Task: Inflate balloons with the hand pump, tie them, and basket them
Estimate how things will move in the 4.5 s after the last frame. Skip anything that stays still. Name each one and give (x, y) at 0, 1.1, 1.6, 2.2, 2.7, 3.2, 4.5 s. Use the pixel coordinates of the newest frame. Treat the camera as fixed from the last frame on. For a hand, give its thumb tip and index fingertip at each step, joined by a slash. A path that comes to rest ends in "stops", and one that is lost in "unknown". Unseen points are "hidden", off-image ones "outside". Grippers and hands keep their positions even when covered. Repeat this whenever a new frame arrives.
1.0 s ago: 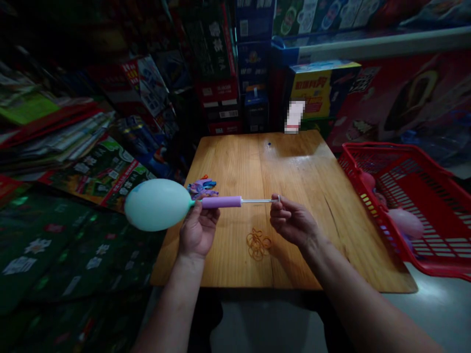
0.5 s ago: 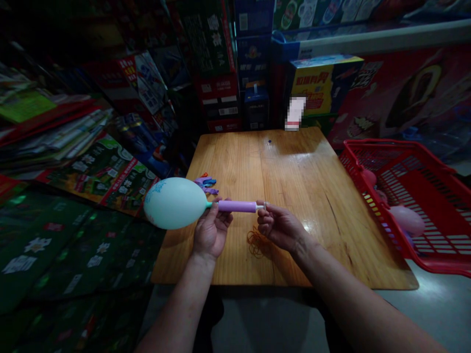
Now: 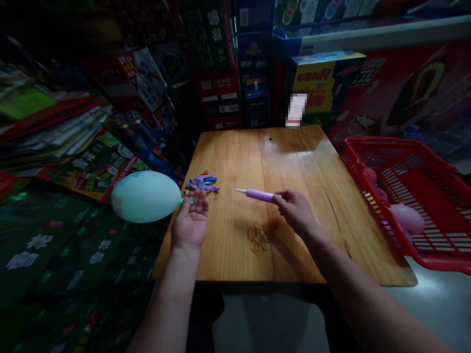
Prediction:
mint green balloon: (146, 197) (167, 204) (180, 275) hidden hidden hidden hidden
purple hand pump: (260, 195) (247, 211) (250, 213) stops
left hand: (192, 199)/(196, 196) (204, 211)/(207, 208) (231, 300)/(234, 279) unknown
right hand: (272, 198)/(271, 199) (257, 215)/(258, 201) (228, 305)/(227, 313) unknown

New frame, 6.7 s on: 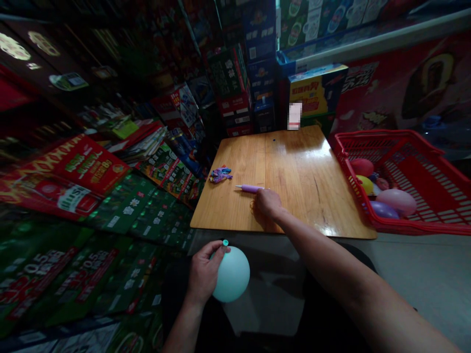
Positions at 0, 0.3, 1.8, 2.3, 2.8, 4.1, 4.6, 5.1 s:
mint green balloon: (230, 275) (233, 278) (246, 266) (243, 256) (240, 254) (242, 255) (240, 254) (243, 258)
orange rubber band: hidden hidden (241, 231) (234, 232) (237, 233) (231, 232) (229, 231) (241, 230)
left hand: (225, 246)/(227, 245) (225, 249)/(228, 247) (239, 233)/(238, 228) (234, 226)/(230, 221) (235, 233)/(235, 229) (226, 229)/(224, 226) (225, 229)/(222, 226) (238, 231)/(239, 229)

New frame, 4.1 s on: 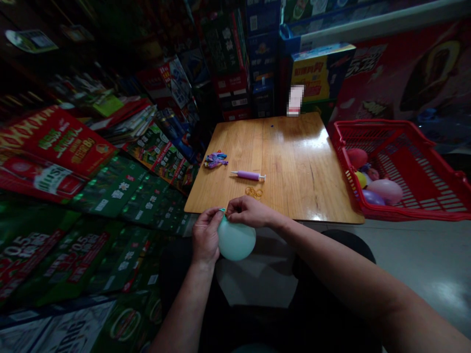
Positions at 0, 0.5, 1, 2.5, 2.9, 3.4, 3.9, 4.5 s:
mint green balloon: (237, 237) (235, 236) (238, 240) (232, 232) (233, 224) (232, 220) (234, 225) (230, 235)
orange rubber band: (226, 215) (224, 214) (236, 214) (228, 208) hidden hidden hidden hidden
left hand: (221, 212)/(219, 209) (220, 212)/(216, 209) (233, 214)/(234, 213) (225, 211)/(221, 203) (229, 205)/(227, 201) (221, 202)/(221, 202) (238, 212)/(237, 210) (233, 211)/(234, 211)
right hand: (231, 220)/(230, 219) (231, 217)/(231, 220) (233, 209)/(238, 211) (229, 208)/(229, 209) (231, 205)/(230, 207) (234, 208)/(234, 211) (235, 207)/(240, 209) (230, 207)/(231, 212)

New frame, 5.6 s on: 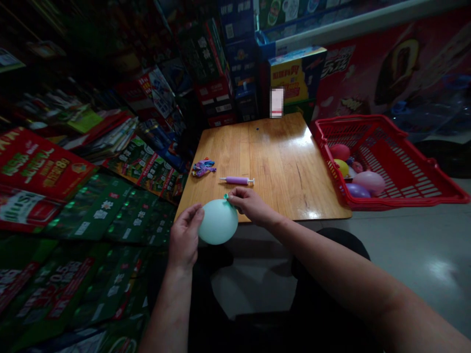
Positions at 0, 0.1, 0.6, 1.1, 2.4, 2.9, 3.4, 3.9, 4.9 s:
mint green balloon: (218, 222) (219, 211) (269, 179) (341, 160) (351, 170) (349, 169) (345, 159) (343, 168) (343, 168)
left hand: (204, 211)/(202, 205) (209, 214)/(206, 201) (280, 186)/(265, 168) (360, 160)/(354, 146) (364, 160)/(361, 155) (358, 163)/(358, 156) (311, 171)/(313, 161) (212, 169)/(211, 166) (193, 164)/(194, 163)

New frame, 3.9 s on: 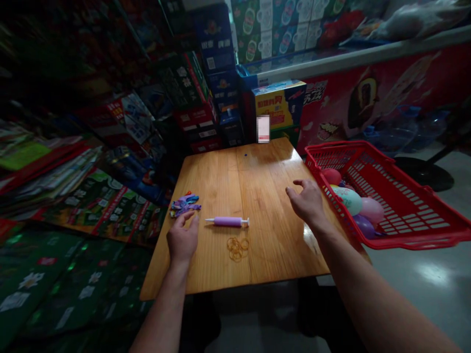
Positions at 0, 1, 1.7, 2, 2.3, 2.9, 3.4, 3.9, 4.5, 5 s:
purple hand pump: (227, 222) (227, 222) (227, 222) (227, 222) (227, 222) (227, 222) (227, 222) (227, 222) (215, 220) (227, 218)
purple uninflated balloon: hidden (176, 207) (209, 220) (211, 218) (207, 217) (202, 212) (200, 223) (194, 234) (184, 230) (177, 224)
left hand: (197, 217)/(195, 212) (171, 210)/(171, 208) (200, 215)/(202, 213) (200, 217)/(203, 211) (196, 216)/(196, 211) (172, 215)/(169, 215) (189, 219)/(188, 219) (188, 231)/(188, 238) (188, 226)/(193, 226) (179, 224)/(180, 220)
right hand: (289, 188)/(294, 183) (250, 197)/(252, 191) (213, 225)/(213, 222) (217, 223)/(220, 225) (218, 220)/(221, 223) (236, 204)/(240, 209) (214, 227)/(216, 231) (203, 235)/(206, 238) (201, 225)/(202, 226) (224, 222)/(225, 220)

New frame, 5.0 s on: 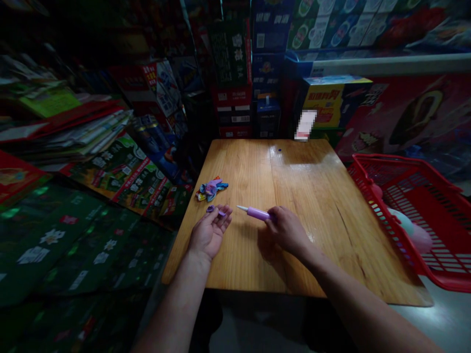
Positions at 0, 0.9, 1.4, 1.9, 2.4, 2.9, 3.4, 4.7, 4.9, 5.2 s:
purple hand pump: (258, 214) (252, 226) (250, 226) (249, 227) (247, 227) (245, 227) (246, 228) stops
purple uninflated balloon: (217, 211) (221, 210) (221, 209) (221, 209) (221, 209) (221, 208) (221, 209) (222, 208) (223, 208) (227, 212)
left hand: (219, 211)/(220, 207) (226, 210)/(226, 207) (226, 211)/(226, 207) (227, 212)/(226, 207) (228, 212)/(227, 207) (228, 212)/(226, 206) (226, 212)/(225, 207) (231, 215)/(230, 214) (230, 217)/(231, 217) (233, 218)/(234, 221)
right hand: (268, 219)/(268, 218) (262, 230)/(263, 231) (257, 234)/(258, 231) (256, 236)/(256, 235) (254, 236)/(254, 237) (252, 237)/(251, 239) (254, 243)/(255, 236) (255, 242)/(258, 235) (256, 243)/(258, 236) (257, 238)/(258, 236)

